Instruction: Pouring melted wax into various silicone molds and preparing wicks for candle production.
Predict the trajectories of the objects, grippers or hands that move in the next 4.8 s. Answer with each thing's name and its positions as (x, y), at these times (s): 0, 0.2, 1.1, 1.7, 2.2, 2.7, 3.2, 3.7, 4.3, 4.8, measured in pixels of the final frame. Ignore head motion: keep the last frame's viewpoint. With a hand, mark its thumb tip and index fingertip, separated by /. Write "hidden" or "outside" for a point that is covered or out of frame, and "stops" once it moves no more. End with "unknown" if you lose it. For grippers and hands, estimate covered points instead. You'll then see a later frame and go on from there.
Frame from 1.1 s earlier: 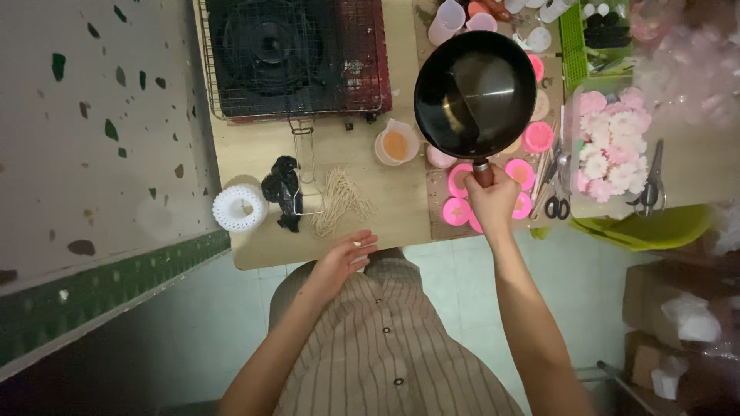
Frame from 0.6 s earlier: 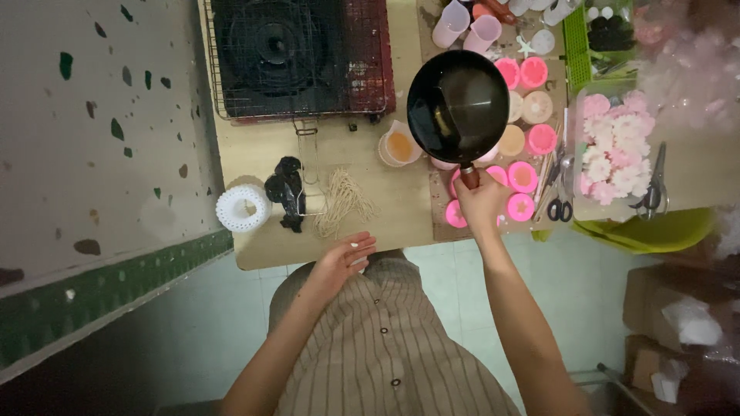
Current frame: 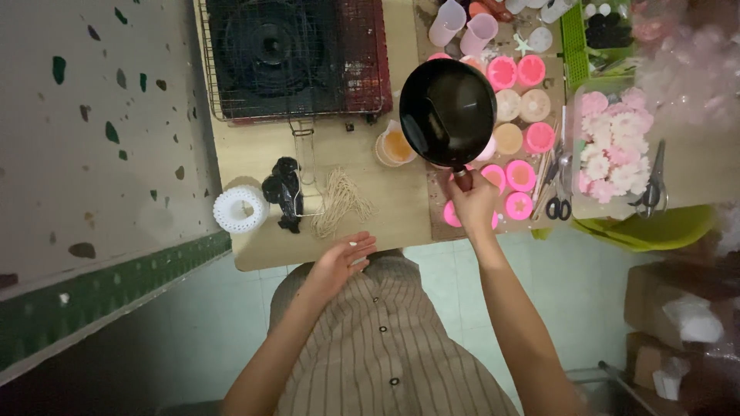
black saucepan with wooden handle: (447, 114) (447, 116) (345, 71) (253, 45) (259, 32) stops
translucent pouring jug of orange wax: (395, 143) (395, 143) (395, 143) (395, 143) (395, 143) (405, 141) (396, 136) (397, 125) (332, 62) (316, 49)
left hand: (349, 241)/(367, 234) (349, 239)/(369, 235) (339, 252)/(357, 260) (313, 261)/(324, 272) (318, 249)/(334, 259) (389, 187)/(370, 160) (400, 159)/(382, 128) (395, 157)/(374, 125) (365, 112)/(325, 77) (357, 103)/(326, 69)
right hand: (454, 178)/(464, 180) (454, 180)/(464, 182) (359, 142)/(362, 142) (266, 119)/(277, 125) (304, 133)/(316, 125) (400, 160)/(414, 145) (407, 150)/(412, 144) (415, 138)/(419, 132) (357, 64)/(356, 54) (331, 36)/(330, 25)

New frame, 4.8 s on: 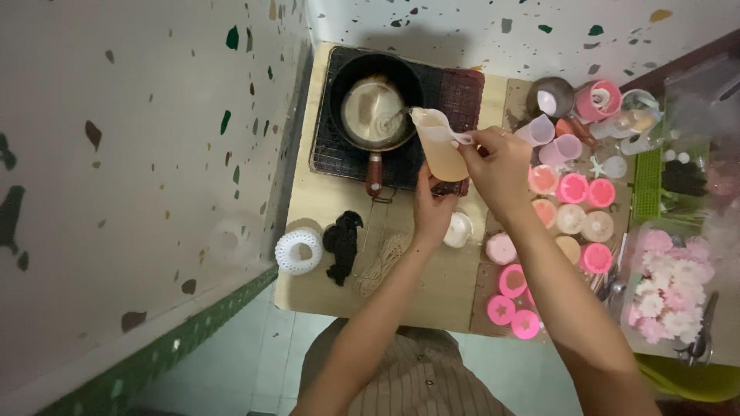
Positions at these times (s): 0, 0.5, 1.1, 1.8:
translucent pouring jug of orange wax: (441, 146) (445, 143) (443, 144) (474, 158)
right hand: (464, 144)/(466, 135) (470, 146)/(474, 140) (462, 140)/(470, 134) (497, 170)/(501, 166)

